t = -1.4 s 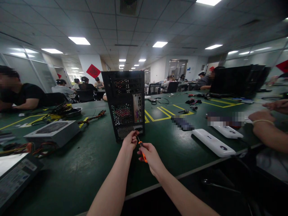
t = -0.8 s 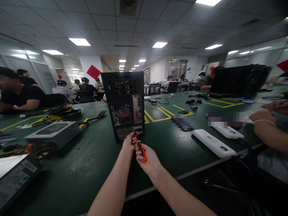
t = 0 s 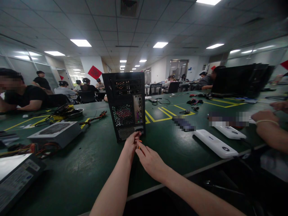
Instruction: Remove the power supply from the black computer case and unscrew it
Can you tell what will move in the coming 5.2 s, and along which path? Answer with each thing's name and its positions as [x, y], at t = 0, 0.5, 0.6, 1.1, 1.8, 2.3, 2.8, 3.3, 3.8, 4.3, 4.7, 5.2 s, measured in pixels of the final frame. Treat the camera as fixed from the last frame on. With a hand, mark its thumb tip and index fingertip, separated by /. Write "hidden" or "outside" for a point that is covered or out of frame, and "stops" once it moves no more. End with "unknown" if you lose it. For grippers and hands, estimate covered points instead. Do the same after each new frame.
orange and black screwdriver: [140, 146] [145, 145] [145, 146] [146, 146] [145, 144] [146, 146] [146, 145] [145, 145] [147, 145] [147, 145] [148, 144] [145, 148]
right hand: [141, 156]/[133, 152] [146, 151]/[139, 148] [146, 151]/[139, 148] [146, 149]/[140, 145] [145, 153]/[140, 151] [147, 148]/[143, 147] [147, 149]/[142, 144] [146, 150]/[141, 147] [147, 148]/[144, 143] [148, 149]/[145, 144] [145, 148]/[149, 144] [142, 150]/[144, 143]

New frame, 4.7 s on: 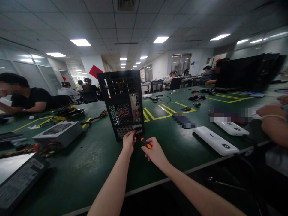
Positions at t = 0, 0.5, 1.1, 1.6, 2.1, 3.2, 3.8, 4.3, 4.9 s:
orange and black screwdriver: [145, 143] [142, 146] [142, 137] [141, 142] [143, 141] [143, 142] [145, 140] [144, 141] [152, 138]
right hand: [143, 146]/[147, 142] [140, 148]/[142, 142] [144, 146]/[140, 140] [143, 150]/[138, 144] [142, 147]/[142, 141] [144, 146]/[142, 142] [146, 144]/[144, 139] [146, 145]/[142, 141] [153, 141]/[151, 138]

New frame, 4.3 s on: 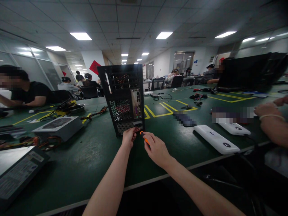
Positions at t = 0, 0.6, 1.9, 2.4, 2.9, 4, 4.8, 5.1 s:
orange and black screwdriver: [144, 137] [152, 134] [151, 135] [151, 137] [151, 136] [149, 138] [152, 136] [149, 137]
right hand: [146, 141]/[143, 137] [153, 138]/[151, 134] [151, 139]/[150, 135] [151, 140]/[149, 135] [151, 140]/[149, 135] [150, 143]/[146, 137] [152, 138]/[151, 134] [150, 141]/[147, 135]

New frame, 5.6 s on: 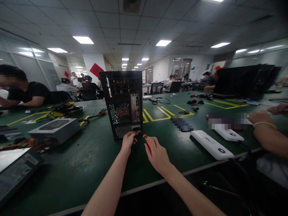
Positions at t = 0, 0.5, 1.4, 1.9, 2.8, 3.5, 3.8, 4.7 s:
orange and black screwdriver: [147, 140] [147, 141] [149, 140] [149, 139] [150, 135] [147, 138] [148, 135] [149, 136]
left hand: [135, 134]/[136, 132] [136, 134]/[136, 132] [135, 134]/[136, 132] [136, 133]/[136, 132] [139, 131]/[141, 130] stops
right hand: [148, 144]/[146, 139] [149, 147]/[146, 142] [148, 143]/[148, 139] [148, 141]/[149, 138] [151, 138]/[149, 138] [148, 143]/[145, 141] stops

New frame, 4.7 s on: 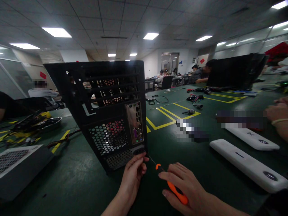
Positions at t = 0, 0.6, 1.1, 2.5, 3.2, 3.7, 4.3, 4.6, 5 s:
orange and black screwdriver: [164, 175] [163, 177] [163, 176] [163, 175] [164, 175] [164, 176] [157, 178] [155, 179] [153, 183]
right hand: [167, 189]/[160, 180] [169, 185]/[161, 183] [169, 186]/[162, 184] [166, 191]/[161, 181] [170, 185]/[163, 183] [170, 186]/[162, 181] [164, 189]/[156, 188] [161, 192]/[155, 187] [154, 198]/[150, 186]

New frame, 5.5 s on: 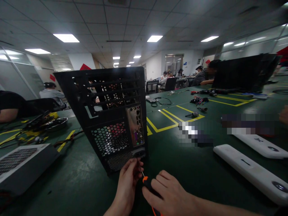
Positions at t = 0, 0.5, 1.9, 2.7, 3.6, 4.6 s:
orange and black screwdriver: [148, 187] [147, 190] [150, 188] [164, 182] [162, 178] [164, 182]
right hand: [145, 215]/[143, 191] [146, 207]/[142, 194] [151, 205]/[148, 197] [164, 193]/[161, 193] [163, 190]/[158, 187] [166, 200]/[159, 182]

